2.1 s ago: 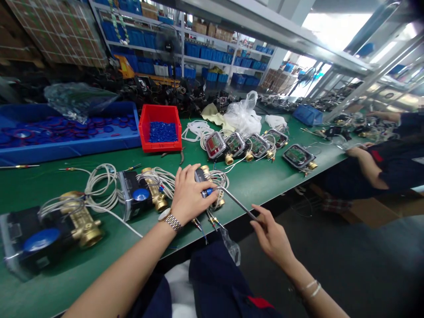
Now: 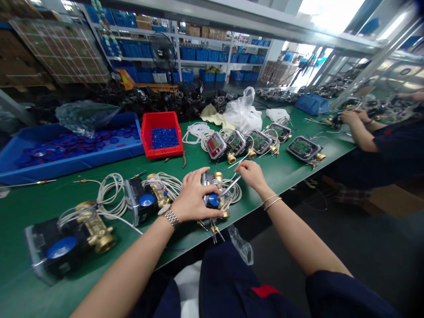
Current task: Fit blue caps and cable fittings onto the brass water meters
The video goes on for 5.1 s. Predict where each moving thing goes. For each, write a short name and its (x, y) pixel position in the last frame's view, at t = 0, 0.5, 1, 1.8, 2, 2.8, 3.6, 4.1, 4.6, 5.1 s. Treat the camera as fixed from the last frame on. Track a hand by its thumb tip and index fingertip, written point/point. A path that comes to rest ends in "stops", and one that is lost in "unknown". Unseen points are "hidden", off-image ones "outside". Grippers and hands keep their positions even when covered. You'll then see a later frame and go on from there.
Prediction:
L-shaped metal hex key: (230, 186) (236, 198) (225, 199) (255, 175) (242, 175) (239, 174) (239, 175) (239, 175) (242, 173) (217, 196)
brass water meter with coiled cables: (213, 193) (212, 190) (202, 191) stops
left hand: (221, 213)/(220, 195) (219, 207)/(217, 189) (208, 205)/(206, 187) (206, 209)/(204, 188) (187, 160)/(188, 159) (174, 139)/(171, 137) (187, 194)/(188, 192) (205, 195)/(203, 195) (204, 194)/(208, 183) (204, 198)/(207, 183)
right hand: (239, 168)/(234, 173) (252, 206)/(250, 213) (238, 207)/(238, 218) (255, 193)/(253, 202) (249, 186)/(247, 189) (248, 184)/(247, 184) (248, 185)/(247, 185) (248, 185)/(247, 185) (249, 185)/(246, 186) (228, 206)/(220, 200)

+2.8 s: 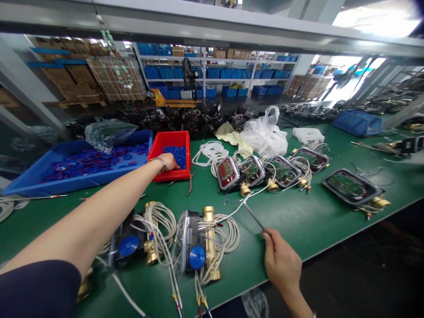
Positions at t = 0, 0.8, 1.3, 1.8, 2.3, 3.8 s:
L-shaped metal hex key: (254, 216) (254, 218) (254, 217) (258, 219) (219, 259) (216, 264)
left hand: (182, 161)/(180, 158) (170, 267)/(174, 259) (202, 257)/(200, 255) (200, 255)/(208, 237) (200, 262)/(207, 237) (198, 258)/(203, 249)
right hand: (266, 236)/(264, 232) (266, 237)/(265, 234) (266, 237)/(266, 234) (267, 242)/(264, 238) (233, 284)/(221, 267) (228, 281)/(217, 257)

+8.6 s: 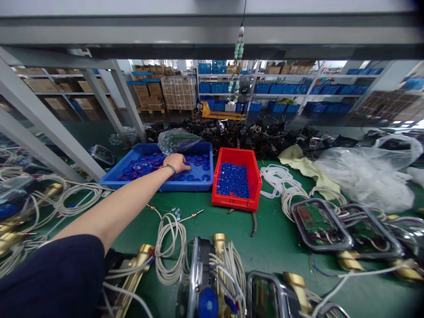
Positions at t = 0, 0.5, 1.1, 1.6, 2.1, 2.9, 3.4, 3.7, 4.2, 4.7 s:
L-shaped metal hex key: hidden outside hidden hidden outside (342, 206) (367, 240) outside outside outside
brass water meter with coiled cables: (321, 226) (321, 226) (321, 226) (321, 226) (321, 226) (321, 227) (350, 275) outside outside outside
round blue cap with red seal: hidden (177, 256) hidden hidden outside outside outside outside outside outside
left hand: (189, 164)/(186, 161) (181, 273)/(183, 246) unknown

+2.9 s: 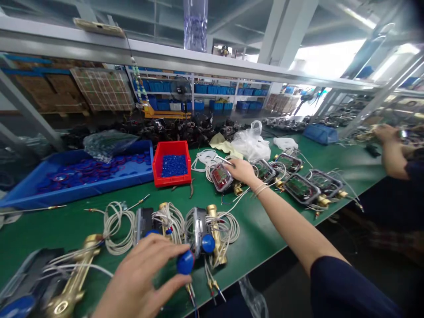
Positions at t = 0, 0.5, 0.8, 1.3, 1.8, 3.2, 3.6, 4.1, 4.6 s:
L-shaped metal hex key: (227, 162) (234, 174) (251, 191) (265, 189) (296, 221) (279, 205) (320, 261) (288, 254) hidden
brass water meter with coiled cables: (223, 178) (230, 193) (251, 213) (259, 225) (261, 225) (252, 224) (248, 221) (250, 226) (248, 238)
round blue cap with red seal: (185, 262) (226, 243) (219, 235) (245, 232) (265, 234) (256, 236) (255, 237) (254, 238) (252, 243)
left hand: (186, 278)/(187, 246) (230, 251)/(232, 238) (223, 243)/(225, 229) (252, 246)/(246, 224) (271, 240)/(267, 227) (265, 239)/(258, 232) (261, 239)/(256, 234) stops
right hand: (225, 166)/(228, 166) (230, 181)/(230, 180) (246, 199)/(246, 200) (267, 201)/(259, 196) (294, 229)/(285, 225) (266, 233)/(261, 234) (263, 235)/(262, 240) (316, 292)/(310, 276) (201, 208)/(201, 205)

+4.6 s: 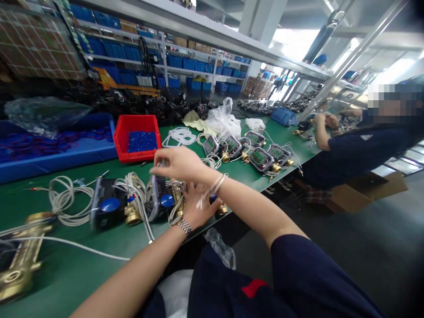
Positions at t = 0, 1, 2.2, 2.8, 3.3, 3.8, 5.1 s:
L-shaped metal hex key: hidden hidden (228, 178) (240, 174) (246, 169) (248, 177) (228, 191)
brass water meter with coiled cables: (211, 197) hidden (211, 191) (211, 191) (211, 191) (216, 188) (212, 189)
right hand: (164, 171)/(164, 169) (151, 176)/(155, 173) (227, 166)/(228, 174) (231, 159)/(230, 169) (249, 170)/(240, 183) (246, 185)/(240, 194) (235, 205)/(226, 193)

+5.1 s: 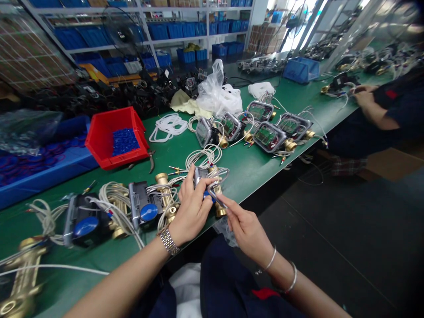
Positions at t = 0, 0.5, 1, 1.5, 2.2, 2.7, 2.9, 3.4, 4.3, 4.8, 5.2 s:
L-shaped metal hex key: (216, 197) (226, 189) (227, 178) (164, 160) (126, 181) hidden hidden hidden hidden hidden hidden
long brass water meter with black housing: (17, 281) (17, 281) (17, 281) (17, 281) outside outside outside outside outside outside outside
thin green seal wire: hidden hidden hidden hidden hidden (28, 221) outside outside outside outside outside
left hand: (207, 196)/(215, 181) (207, 196)/(214, 180) (204, 224)/(204, 189) outside outside outside outside outside outside outside outside
right hand: (229, 211)/(218, 196) (239, 214)/(228, 191) (238, 200)/(232, 177) (184, 156)/(188, 159) (67, 187)/(74, 187) (34, 212)/(43, 203) outside/(2, 212) outside outside outside outside

